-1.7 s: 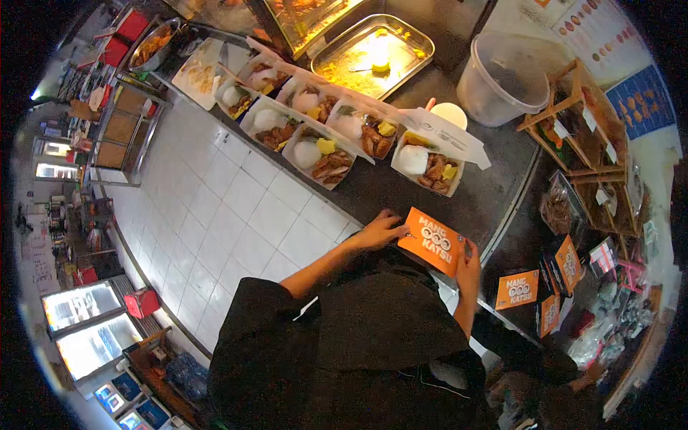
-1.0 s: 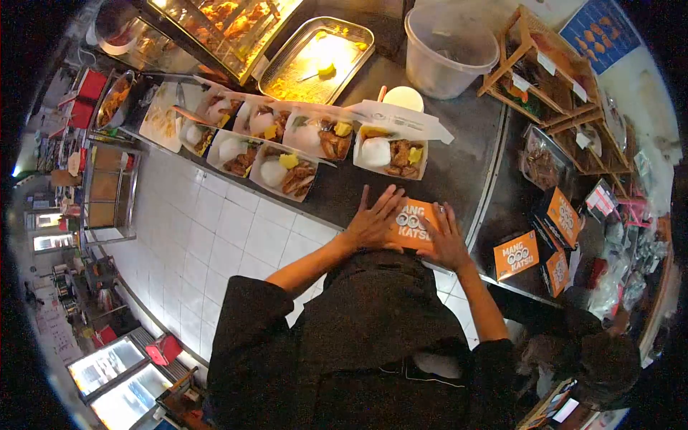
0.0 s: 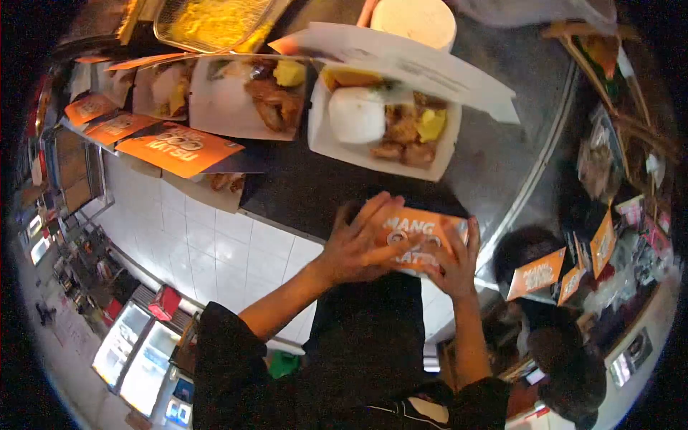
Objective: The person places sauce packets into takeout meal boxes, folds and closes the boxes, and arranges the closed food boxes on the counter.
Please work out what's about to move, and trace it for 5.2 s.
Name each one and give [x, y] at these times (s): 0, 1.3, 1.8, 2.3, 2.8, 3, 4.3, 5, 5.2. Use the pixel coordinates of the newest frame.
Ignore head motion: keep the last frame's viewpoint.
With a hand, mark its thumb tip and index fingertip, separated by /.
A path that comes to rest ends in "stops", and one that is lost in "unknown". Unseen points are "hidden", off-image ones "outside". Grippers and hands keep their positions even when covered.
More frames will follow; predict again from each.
orange Mang Katsu meal box: [417, 239] [449, 218] [449, 225] [463, 218] [460, 223] [457, 222] stops
open meal box with rice and chicken: [385, 124] [385, 124] [373, 109] [374, 112] [374, 112] [374, 112] [374, 112] [403, 107] [422, 121]
yellow sauce packet: [353, 80] [350, 68] [361, 50] [455, 100] [530, 167] [549, 188] [460, 149] [530, 205] [585, 235]
left hand: [395, 262]/[417, 239] [440, 239]/[451, 208] [447, 245]/[447, 227] [449, 238]/[460, 209] [452, 244]/[461, 215] [437, 255]/[452, 222] [211, 196]/[205, 194] [379, 177]/[385, 153] [387, 111]/[374, 85]
right hand: [422, 267]/[429, 242] [355, 76]/[363, 51] [367, 67]/[374, 54] [460, 120]/[476, 119] [527, 202]/[540, 166] [542, 230]/[559, 194] [445, 166]/[473, 125] [542, 210]/[545, 178] [598, 254]/[597, 223]

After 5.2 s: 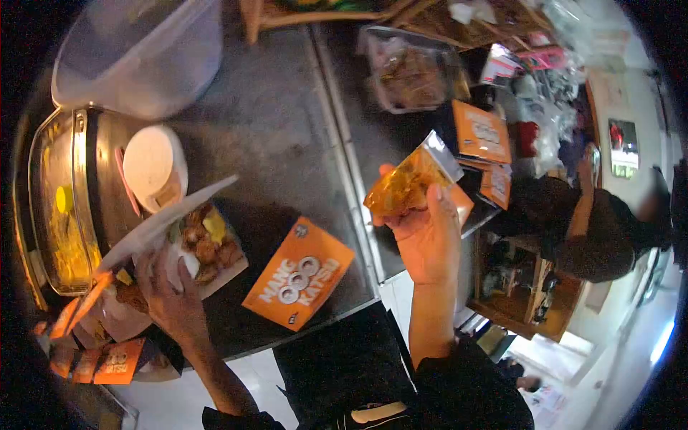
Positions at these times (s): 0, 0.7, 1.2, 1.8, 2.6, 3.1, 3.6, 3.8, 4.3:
open meal box with rice and chicken: [193, 249] [212, 287] [177, 250] [194, 267] stops
yellow sauce packet: [412, 181] [543, 167] [545, 165] [540, 178] [524, 178] [533, 98] [509, 60] [506, 59] [536, 184]
left hand: [174, 262]/[156, 254] [203, 321]/[192, 306] [162, 292]/[145, 279] [450, 229]/[452, 221] [398, 288]/[400, 284] [391, 292]/[391, 289] [373, 294]/[368, 290] [374, 283]/[370, 276] [461, 6]/[452, 1]
right hand: [435, 190]/[411, 159] [553, 173]/[546, 159] [556, 169]/[548, 158] [550, 181]/[541, 170] [536, 172]/[523, 165] [546, 101]/[533, 89] [520, 59]/[508, 51] [516, 59]/[503, 51] [543, 179]/[535, 175]

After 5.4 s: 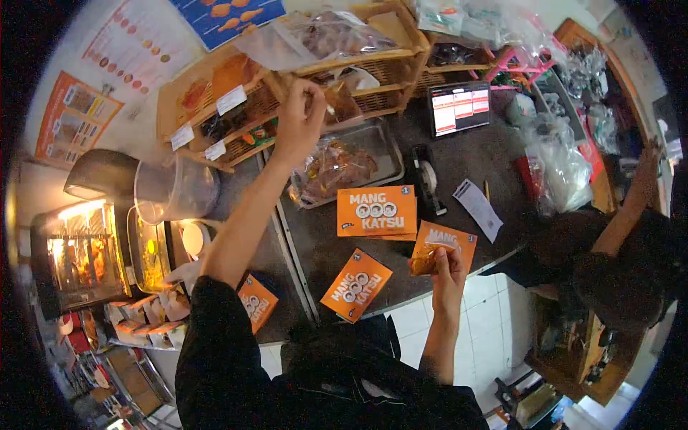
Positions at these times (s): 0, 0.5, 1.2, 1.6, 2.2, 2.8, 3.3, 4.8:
yellow sauce packet: [427, 260] [393, 173] [373, 239] [389, 258] hidden hidden hidden hidden
brown sauce packet: [340, 102] [258, 260] [184, 291] hidden hidden hidden hidden hidden
orange Mang Katsu meal box: [446, 246] [446, 246] [446, 246] [446, 246] [446, 246] [446, 246] [446, 246] [472, 229]
left hand: [322, 95]/[318, 94] [259, 266]/[257, 249] [190, 297]/[177, 291] [231, 317]/[228, 315] [368, 336]/[370, 333] [472, 318]/[478, 308] [467, 338]/[478, 326] [456, 257]/[461, 255]
right hand: [443, 249]/[434, 243] [404, 168]/[398, 164] [378, 238]/[380, 222] [401, 254]/[399, 245] [465, 197]/[469, 184] [503, 218]/[505, 215] [508, 217]/[509, 217] [464, 260]/[476, 231]

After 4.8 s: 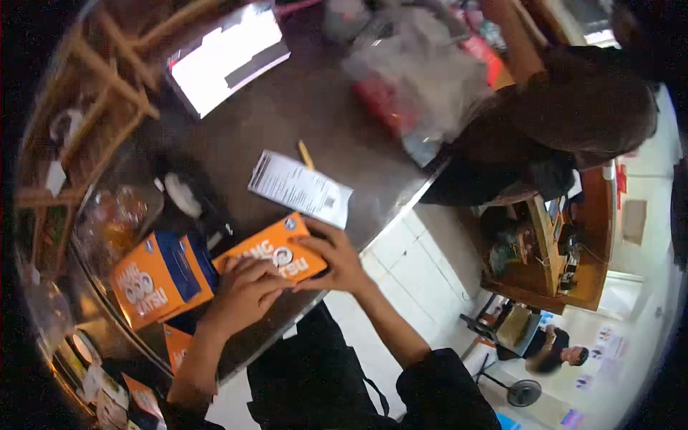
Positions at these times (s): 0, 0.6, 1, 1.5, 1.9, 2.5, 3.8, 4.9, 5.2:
orange Mang Katsu meal box: [271, 256] [278, 259] [284, 266] [301, 288] [302, 288] [290, 278] [296, 279] [302, 285] [301, 288]
left hand: [279, 293]/[288, 287] [290, 287]/[288, 275] [283, 306]/[287, 260] [275, 298]/[282, 263] [272, 311]/[271, 292] [275, 316]/[275, 302] [272, 319]/[234, 302] [307, 335]/[283, 298] [310, 339]/[303, 307]
right hand: [299, 288]/[298, 240] [306, 298]/[304, 248] [309, 305]/[309, 252] [337, 284]/[334, 241] [345, 255]/[347, 222] [333, 236]/[334, 222] [332, 271]/[337, 241] [339, 319]/[309, 303] [335, 316]/[310, 306]

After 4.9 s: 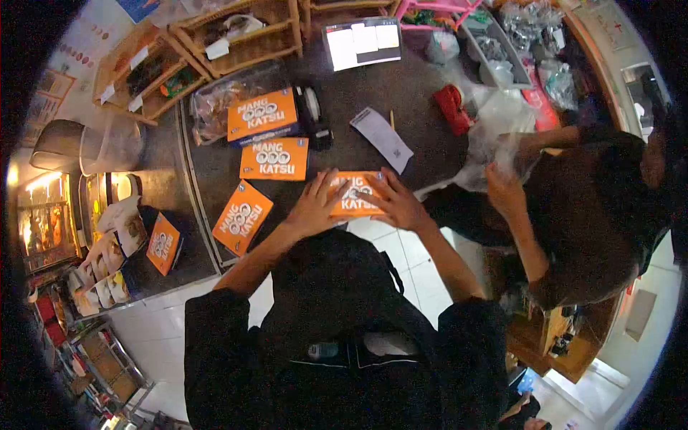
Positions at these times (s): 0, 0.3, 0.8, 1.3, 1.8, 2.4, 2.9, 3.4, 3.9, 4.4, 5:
orange Mang Katsu meal box: [357, 193] [355, 196] [335, 203] [331, 202] [334, 199] [336, 198] [342, 195] [342, 195] [342, 195] [342, 195] [352, 192]
left hand: [347, 221]/[348, 180] [348, 224]/[358, 192] [336, 225]/[332, 200] [340, 217]/[333, 199] [340, 212]/[332, 195] [338, 224]/[337, 195] [337, 209]/[328, 184] [322, 140]/[328, 143] [324, 138]/[321, 146] [322, 139]/[321, 148] [353, 208]/[354, 168]
right hand: [373, 220]/[362, 193] [371, 217]/[360, 198] [320, 130]/[326, 128] [321, 132]/[323, 137] [324, 141]/[332, 147] [323, 141]/[335, 146] [323, 142]/[328, 148] [326, 145]/[335, 150] [328, 146]/[336, 148] [328, 143]/[336, 144] [387, 151]/[389, 152]

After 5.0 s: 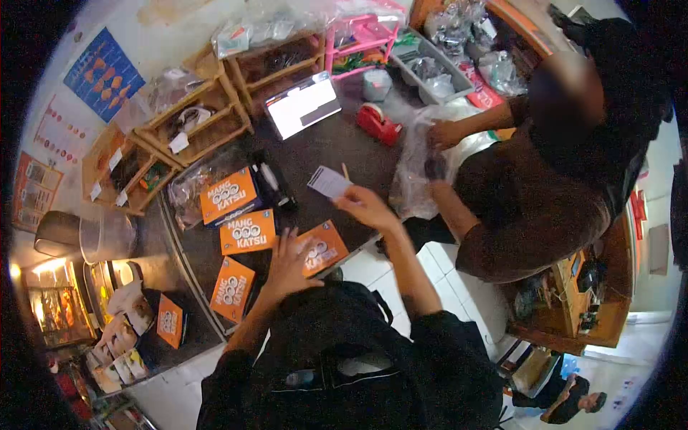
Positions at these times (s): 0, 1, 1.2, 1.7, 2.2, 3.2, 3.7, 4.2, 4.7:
orange Mang Katsu meal box: [317, 248] [329, 227] [305, 241] [202, 285] stops
orange Mang Katsu meal box: [232, 289] [232, 289] [232, 289] [234, 286] [243, 284] [226, 304] [227, 301] [231, 299] [234, 301]
left hand: [321, 263]/[313, 227] [349, 254]/[339, 218] [332, 259]/[328, 227] [234, 301]/[229, 283] [242, 306]/[242, 294] [202, 300]/[208, 283] [202, 298]/[195, 293] [189, 301]/[196, 298] [213, 311]/[202, 298]
right hand: [337, 205]/[340, 204] [355, 241]/[361, 243] [372, 241]/[380, 241] [270, 287]/[262, 263] [267, 284]/[265, 261] [237, 276]/[234, 267] [238, 268]/[237, 252] [240, 269]/[243, 255] [268, 313]/[248, 292]

